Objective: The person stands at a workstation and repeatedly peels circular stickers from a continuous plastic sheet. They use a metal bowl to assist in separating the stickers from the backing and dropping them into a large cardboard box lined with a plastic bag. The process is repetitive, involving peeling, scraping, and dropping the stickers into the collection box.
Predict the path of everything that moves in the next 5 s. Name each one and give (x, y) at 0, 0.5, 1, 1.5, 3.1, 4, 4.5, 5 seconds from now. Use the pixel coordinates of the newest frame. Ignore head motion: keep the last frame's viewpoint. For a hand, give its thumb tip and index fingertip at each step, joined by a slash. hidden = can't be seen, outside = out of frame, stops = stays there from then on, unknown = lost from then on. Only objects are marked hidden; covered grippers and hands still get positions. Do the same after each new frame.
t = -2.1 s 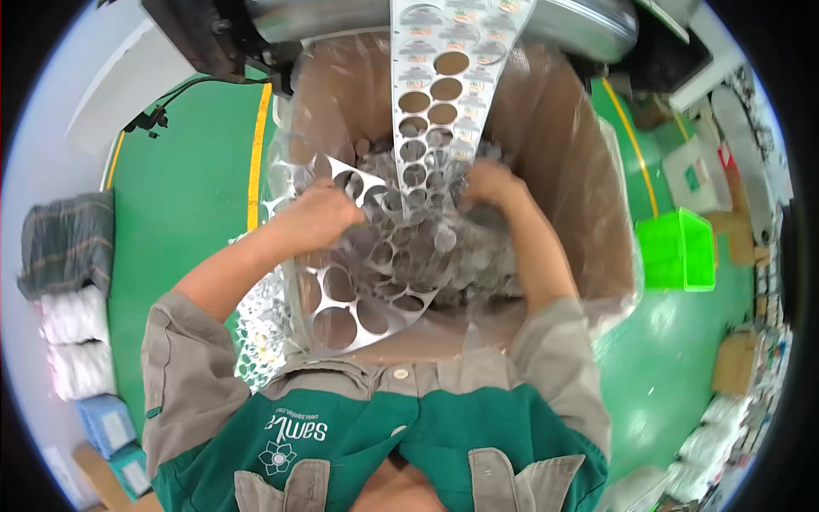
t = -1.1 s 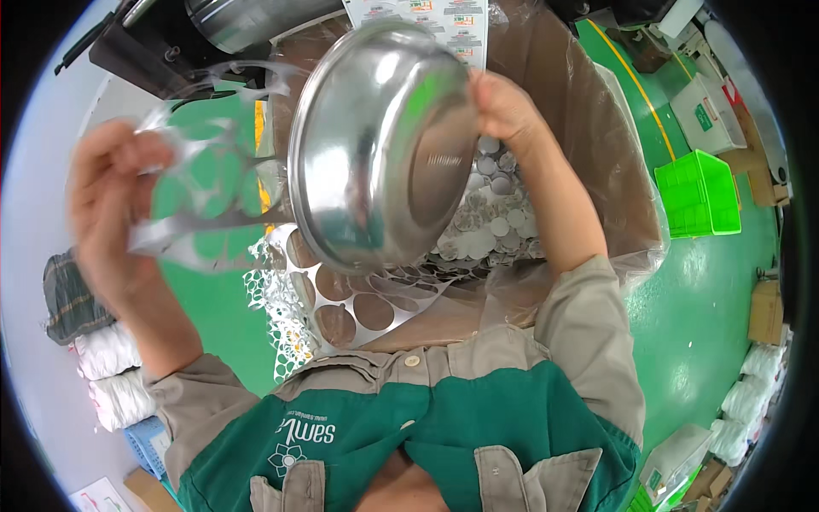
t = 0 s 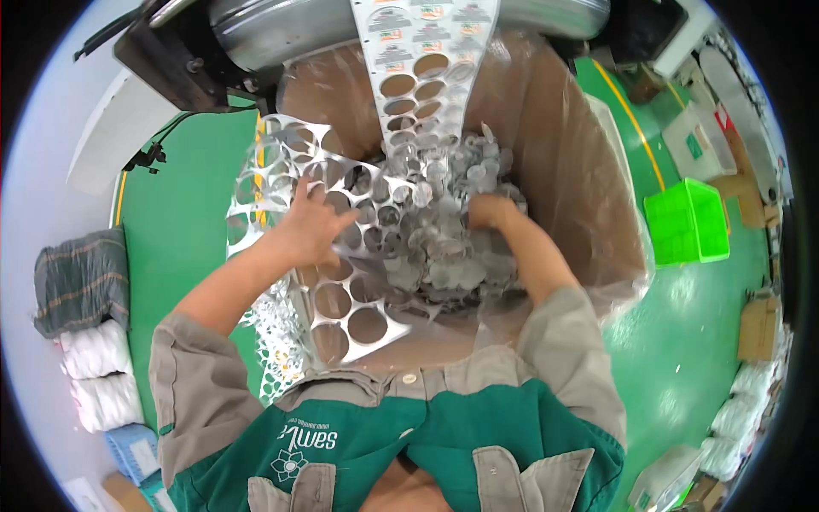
stainless steel bowl: (493, 224) (394, 188) (404, 166) (482, 254) (487, 229) (485, 231) (477, 218) (402, 140)
continuous die-cut sticker sheet: (352, 198) (283, 166) (302, 220) (324, 194) (308, 203) (333, 216) (339, 213) (304, 214)
left hand: (334, 245)/(355, 209) (225, 141)/(249, 93) (255, 201)/(280, 197) (230, 181)/(245, 171) (176, 210)/(168, 185) (313, 203)/(318, 195) (353, 223)/(346, 212) (271, 155)/(282, 140)
right hand: (473, 220)/(477, 211) (449, 160)/(444, 155) (467, 123)/(441, 123) (461, 241)/(462, 222) (468, 217)/(477, 201) (469, 217)/(471, 192) (477, 189)/(491, 185) (485, 98)/(457, 98)

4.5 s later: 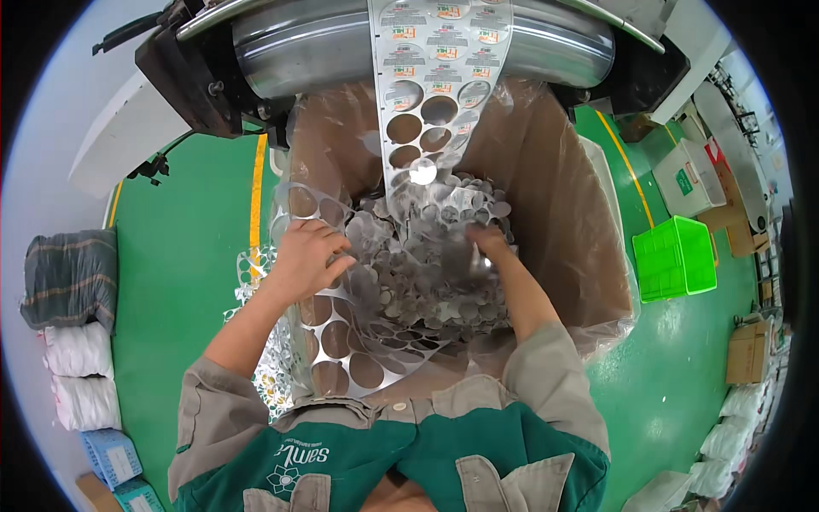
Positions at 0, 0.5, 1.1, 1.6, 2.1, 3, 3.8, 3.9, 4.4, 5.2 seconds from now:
stainless steel bowl: (466, 256) (402, 184) (488, 270) (462, 191) (418, 180) (400, 234) (451, 161) (472, 240) (409, 167) (458, 131)
continuous die-cut sticker sheet: (335, 250) (309, 255) (320, 269) (345, 269) (344, 241) (227, 241) (351, 301) (370, 281) (338, 273) (307, 251)
left hand: (351, 262)/(343, 250) (282, 196)/(293, 181) (250, 253)/(244, 198) (339, 284)/(352, 265) (296, 217)/(310, 200) (66, 204)/(67, 178) (347, 306)/(353, 262) (346, 299)/(350, 267) (293, 226)/(311, 220) (172, 199)/(198, 187)
right hand: (467, 229)/(480, 224) (483, 147)/(457, 145) (473, 259)/(482, 244) (500, 189)/(484, 192) (480, 145)/(456, 139) (455, 179)/(431, 189) (501, 164)/(486, 164) (484, 215)/(494, 222) (502, 125)/(470, 120) (512, 142)/(483, 132)

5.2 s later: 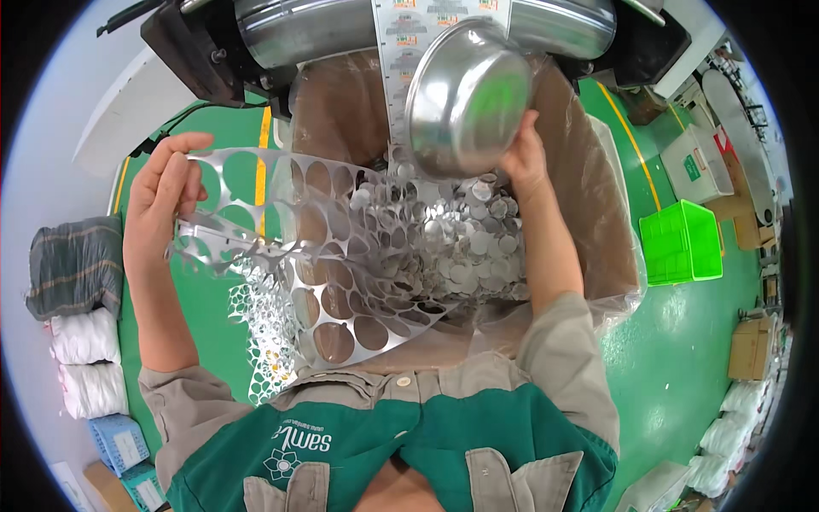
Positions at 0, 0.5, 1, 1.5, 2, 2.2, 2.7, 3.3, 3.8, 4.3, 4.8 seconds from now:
stainless steel bowl: (468, 100) (453, 162) (483, 258) (457, 105) (479, 231) (406, 142) (495, 261) (496, 257) (425, 158) (487, 256) (417, 149)
continuous die-cut sticker sheet: (314, 205) (323, 212) (239, 218) (348, 237) (354, 239) (328, 228) (338, 210) (384, 238) (313, 206) (308, 240) (319, 245)
left hand: (180, 153)/(207, 143) (223, 124)/(252, 119) (25, 235)/(24, 214) (341, 232)/(335, 178) (322, 217)/(348, 203) (282, 190)/(314, 164) (284, 190)/(312, 175) (360, 226)/(360, 212) (295, 160)/(312, 137) (98, 229)/(90, 214) (287, 217)/(282, 183)
right hand: (522, 112)/(493, 102) (461, 137)/(459, 125) (466, 241)/(478, 225) (541, 107)/(502, 90) (458, 219)/(466, 206) (481, 103)/(459, 99) (476, 245)/(486, 232) (481, 239)/(489, 226) (502, 123)/(472, 115) (471, 246)/(480, 231) (486, 117)/(463, 106)

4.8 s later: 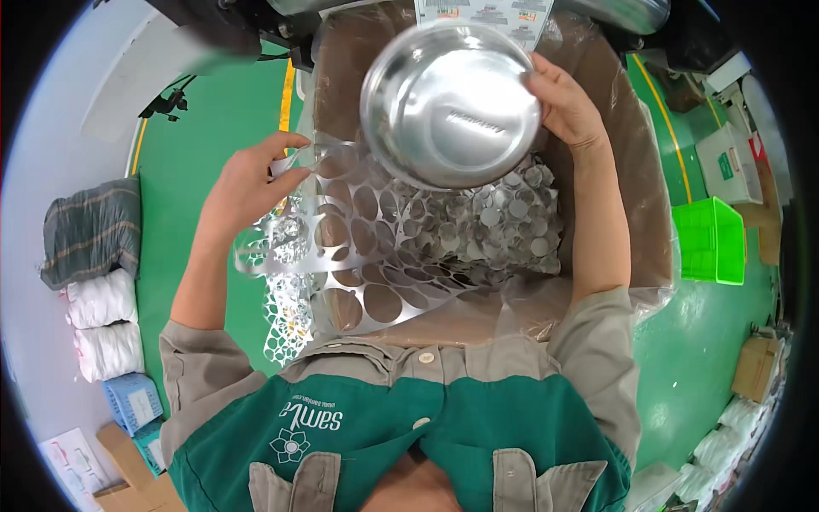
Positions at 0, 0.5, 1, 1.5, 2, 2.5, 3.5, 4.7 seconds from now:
stainless steel bowl: (450, 105) (510, 219) (500, 175) (472, 117) (518, 218) (414, 169) (517, 218) (469, 156)
continuous die-cut sticker sheet: (339, 205) (358, 223) (365, 217) (367, 242) (336, 188) (224, 207) (409, 215) (366, 211)
left hand: (303, 176)/(298, 139) (311, 207)/(329, 185) (344, 230)/(336, 182) (349, 228)/(370, 209) (266, 141)/(287, 120) (21, 253)/(38, 164) (378, 247)/(385, 213) (325, 205)/(337, 172)
right hand: (530, 76)/(502, 62) (495, 200)/(496, 177) (522, 157)/(529, 165) (549, 98)/(509, 72) (509, 213)/(509, 187) (458, 137)/(455, 130) (512, 182)/(523, 176) (509, 130)/(496, 113)

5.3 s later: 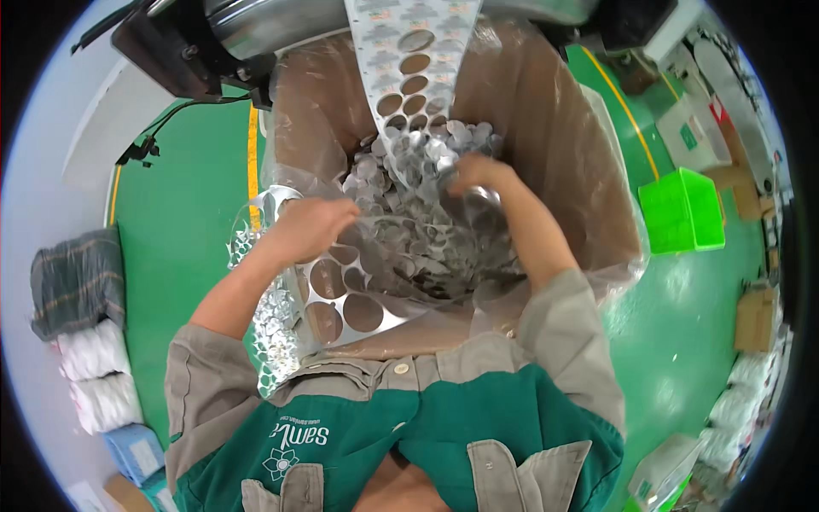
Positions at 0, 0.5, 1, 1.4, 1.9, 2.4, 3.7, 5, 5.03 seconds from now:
stainless steel bowl: (473, 205) (441, 213) (456, 190) (448, 161) (373, 93) (476, 218) (417, 99) (436, 161) (423, 148)
continuous die-cut sticker sheet: (358, 237) (249, 243) (368, 262) (374, 251) (349, 209) (264, 222) (329, 248) (277, 208) (284, 206)
left hand: (346, 219)/(351, 212) (58, 216)/(76, 184) (331, 279)/(343, 218) (357, 253)/(359, 233) (293, 187)/(298, 159) (98, 241)/(96, 222) (344, 283)/(344, 223) (193, 182)/(204, 166) (193, 182)/(204, 165)
right hand: (452, 191)/(456, 168) (439, 172)/(448, 172) (437, 175)/(439, 156) (475, 149)/(481, 150) (468, 66)/(439, 57) (472, 203)/(481, 187) (477, 109)/(463, 119) (462, 142)/(452, 129) (456, 111)/(441, 105)

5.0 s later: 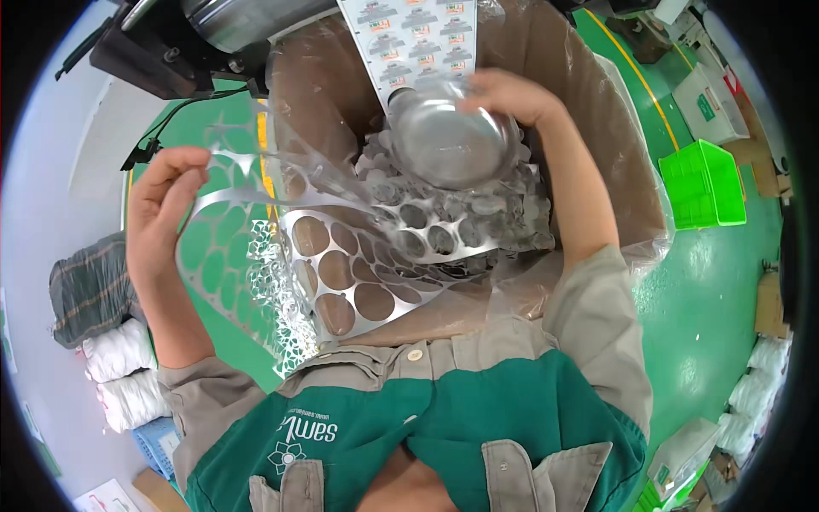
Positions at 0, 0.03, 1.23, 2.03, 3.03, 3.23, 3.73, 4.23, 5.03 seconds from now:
stainless steel bowl: (453, 134) (438, 121) (497, 200) (486, 190) (514, 210) (472, 149) (494, 176) (495, 154) (430, 150)
continuous die-cut sticker sheet: (282, 192) (289, 189) (367, 207) (216, 200) (371, 190) (370, 186) (230, 202) (333, 165) (320, 143)
left hand: (190, 174)/(201, 156) (190, 173)/(200, 155) (384, 256)/(387, 218) (71, 210)/(60, 181) (352, 227)/(351, 209) (355, 198)/(360, 182) (69, 222)/(77, 178) (320, 180)/(295, 117) (320, 161)/(301, 117)
right hand: (480, 113)/(469, 100) (472, 81)/(455, 76) (489, 168)/(510, 165) (465, 177)/(472, 157) (497, 203)/(505, 187) (465, 129)/(465, 120) (475, 165)/(486, 137) (482, 143)/(486, 121) (467, 110)/(452, 95)

